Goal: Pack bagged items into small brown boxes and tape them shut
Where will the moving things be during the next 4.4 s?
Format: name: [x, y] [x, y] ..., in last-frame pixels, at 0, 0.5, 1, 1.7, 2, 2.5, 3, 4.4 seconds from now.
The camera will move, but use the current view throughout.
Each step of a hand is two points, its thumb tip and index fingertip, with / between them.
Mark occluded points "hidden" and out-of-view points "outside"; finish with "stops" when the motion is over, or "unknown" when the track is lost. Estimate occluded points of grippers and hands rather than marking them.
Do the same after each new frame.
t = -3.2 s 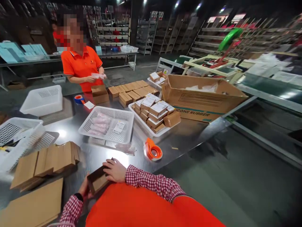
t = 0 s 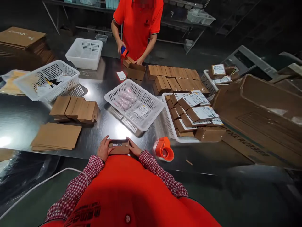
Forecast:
orange tape dispenser: [164, 149] [164, 149] [164, 149] [162, 147] [134, 146] [123, 151] [122, 151] [132, 155]
left hand: [114, 146]/[112, 142] [108, 144]/[105, 140] [105, 141]/[104, 137] [109, 141]/[108, 135] [112, 144]/[112, 139] [110, 145]/[113, 145] [114, 144]/[115, 146] [110, 144]/[109, 146]
right hand: [127, 145]/[127, 137] [125, 151]/[127, 141] [122, 153]/[121, 138] [158, 150]/[162, 145] [140, 148]/[137, 144] [126, 153]/[125, 148] [125, 152]/[122, 148] [134, 156]/[131, 151]

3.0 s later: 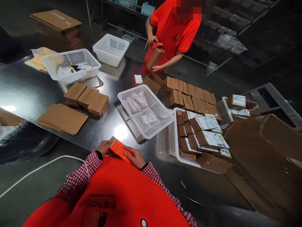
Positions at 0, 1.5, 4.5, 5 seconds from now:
small brown cardboard box: [113, 146] [114, 148] [104, 142] [101, 143]
orange tape dispenser: [121, 151] [131, 158] [122, 152] [121, 150]
left hand: [115, 141]/[115, 144] [110, 140]/[108, 142] [99, 127]/[98, 133] [94, 128]/[96, 133]
right hand: [124, 153]/[122, 147] [132, 159]/[129, 154] [125, 154]/[123, 149] [120, 147]/[118, 143]

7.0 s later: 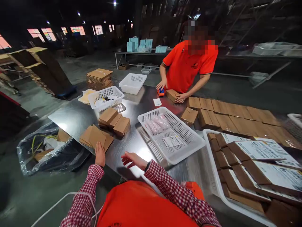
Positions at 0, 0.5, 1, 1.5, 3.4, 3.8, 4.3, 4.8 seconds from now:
small brown cardboard box: [97, 137] [121, 154] [126, 156] [133, 158] [129, 142] [134, 139] [135, 136] [132, 142]
pink item in clear bag: hidden hidden hidden hidden hidden [156, 124] [156, 124] [130, 152]
left hand: [101, 147]/[99, 140] [123, 161]/[117, 150] [124, 146]/[122, 138] [123, 166]/[124, 162] unknown
right hand: [124, 151]/[121, 159] [131, 161]/[128, 155] [135, 155]/[133, 159] [136, 155]/[135, 157] [131, 156]/[130, 146] [157, 122]/[158, 118] [160, 120]/[160, 117] [137, 157]/[134, 153]

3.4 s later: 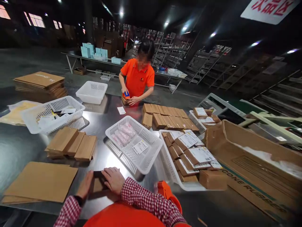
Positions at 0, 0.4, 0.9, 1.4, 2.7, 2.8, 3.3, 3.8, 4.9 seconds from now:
small brown cardboard box: [100, 183] [108, 180] [108, 179] [107, 179] [108, 197] [108, 196] [107, 198] stops
orange tape dispenser: [168, 196] [168, 196] [168, 196] [168, 196] [168, 196] [168, 196] [168, 196] [166, 200] [119, 199]
pink item in clear bag: hidden [124, 135] [124, 135] [102, 179] [107, 197] [107, 197] hidden hidden hidden
right hand: [103, 186]/[100, 172] [125, 133]/[124, 128] [127, 130]/[127, 127] [111, 182]/[107, 178] [113, 203]/[116, 184] [113, 203]/[116, 184] [120, 199]/[115, 192] [163, 207]/[168, 196] [123, 198]/[119, 188]

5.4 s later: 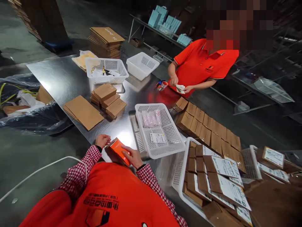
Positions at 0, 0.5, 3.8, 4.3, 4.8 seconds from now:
small brown cardboard box: [113, 151] [116, 149] [113, 142] [115, 103] [116, 102]
orange tape dispenser: [121, 151] [132, 162] [129, 154] [147, 177] hidden
left hand: [112, 137]/[112, 139] [113, 139]/[113, 140] [113, 127]/[110, 131] [104, 102]/[109, 103] [94, 123]/[91, 117]
right hand: [123, 151]/[121, 146] [133, 160]/[131, 156] [128, 148]/[126, 147] [150, 177]/[146, 171] unknown

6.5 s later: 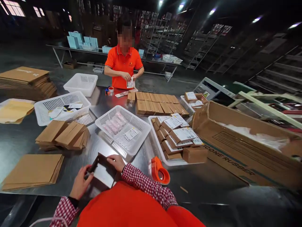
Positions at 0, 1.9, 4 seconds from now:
small brown cardboard box: [103, 173] [97, 163] [100, 164]
right hand: [106, 159]/[104, 160] [101, 171]/[99, 163] [99, 161]/[100, 161]

